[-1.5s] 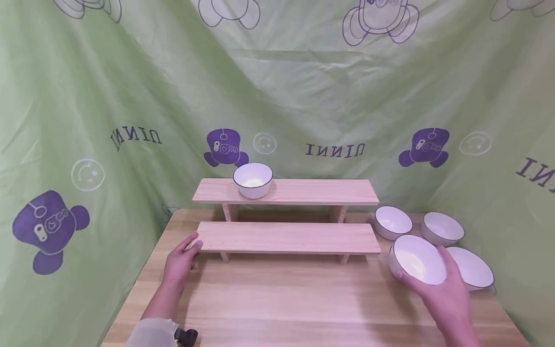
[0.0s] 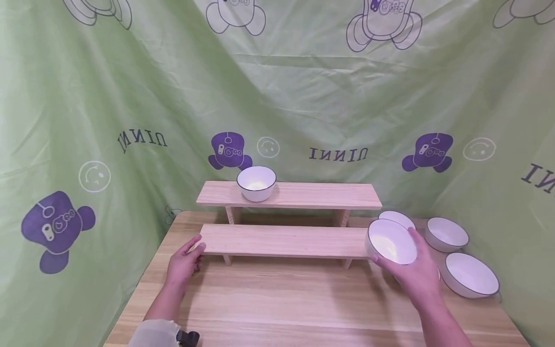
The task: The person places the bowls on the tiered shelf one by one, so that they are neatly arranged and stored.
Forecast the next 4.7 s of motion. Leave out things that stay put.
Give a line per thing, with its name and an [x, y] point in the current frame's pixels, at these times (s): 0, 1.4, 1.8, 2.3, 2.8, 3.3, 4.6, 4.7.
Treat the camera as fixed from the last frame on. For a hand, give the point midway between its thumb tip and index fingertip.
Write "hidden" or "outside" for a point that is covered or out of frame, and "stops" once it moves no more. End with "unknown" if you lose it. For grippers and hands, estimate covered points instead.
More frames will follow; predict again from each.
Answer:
white bowl with dark rim: [391, 244] [364, 225] [356, 219] [347, 213] [335, 207] [325, 201] [305, 189] [304, 187]
right hand: [397, 244] [367, 222] [359, 217] [350, 211] [338, 204] [326, 199] [306, 186] [305, 185]

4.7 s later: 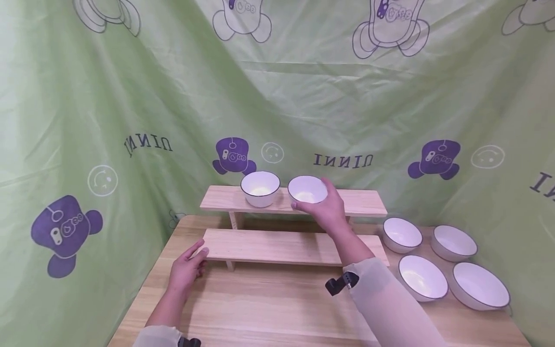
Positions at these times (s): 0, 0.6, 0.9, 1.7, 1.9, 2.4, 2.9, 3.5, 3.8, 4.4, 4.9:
right hand: [309, 190] [306, 186] [305, 185] [307, 185] [308, 184] [317, 187] [324, 193] [333, 197] [337, 198] [347, 203] [356, 210]

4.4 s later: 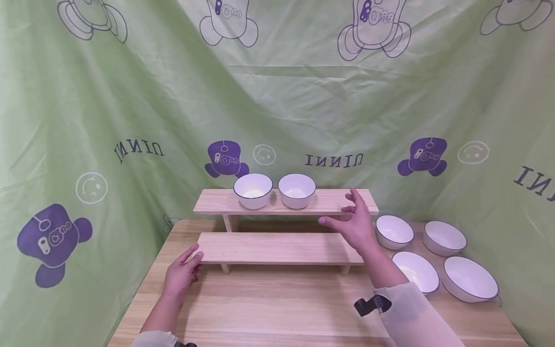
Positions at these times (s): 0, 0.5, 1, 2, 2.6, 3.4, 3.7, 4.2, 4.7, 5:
right hand: [338, 202] [347, 209] [356, 214] [372, 231] [386, 240] [404, 252] [411, 256] [419, 262] [427, 267] [427, 270]

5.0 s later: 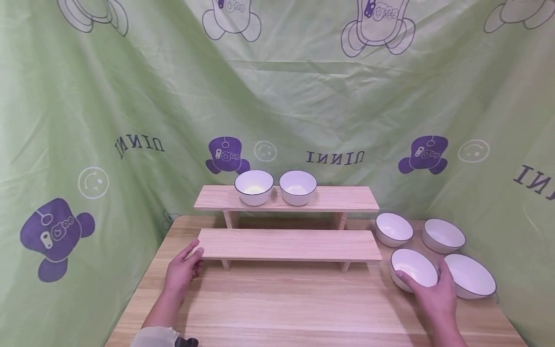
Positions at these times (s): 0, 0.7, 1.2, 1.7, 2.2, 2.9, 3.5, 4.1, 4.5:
white bowl with dark rim: [414, 270] [413, 270] [412, 271] [413, 271] [414, 269] [417, 264] [414, 256] [409, 246] [405, 241]
right hand: [427, 267] [422, 272] [421, 273] [417, 272] [420, 270] [421, 264] [423, 258] [419, 246] [415, 240]

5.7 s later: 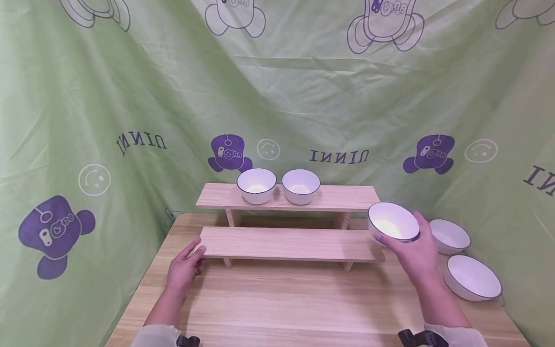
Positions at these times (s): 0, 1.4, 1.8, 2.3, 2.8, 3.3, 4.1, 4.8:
white bowl with dark rim: [393, 226] [370, 205] [362, 199] [354, 194] [348, 189] stops
right hand: [401, 223] [376, 203] [368, 198] [361, 191] [354, 186] [353, 185] [360, 188] [372, 195]

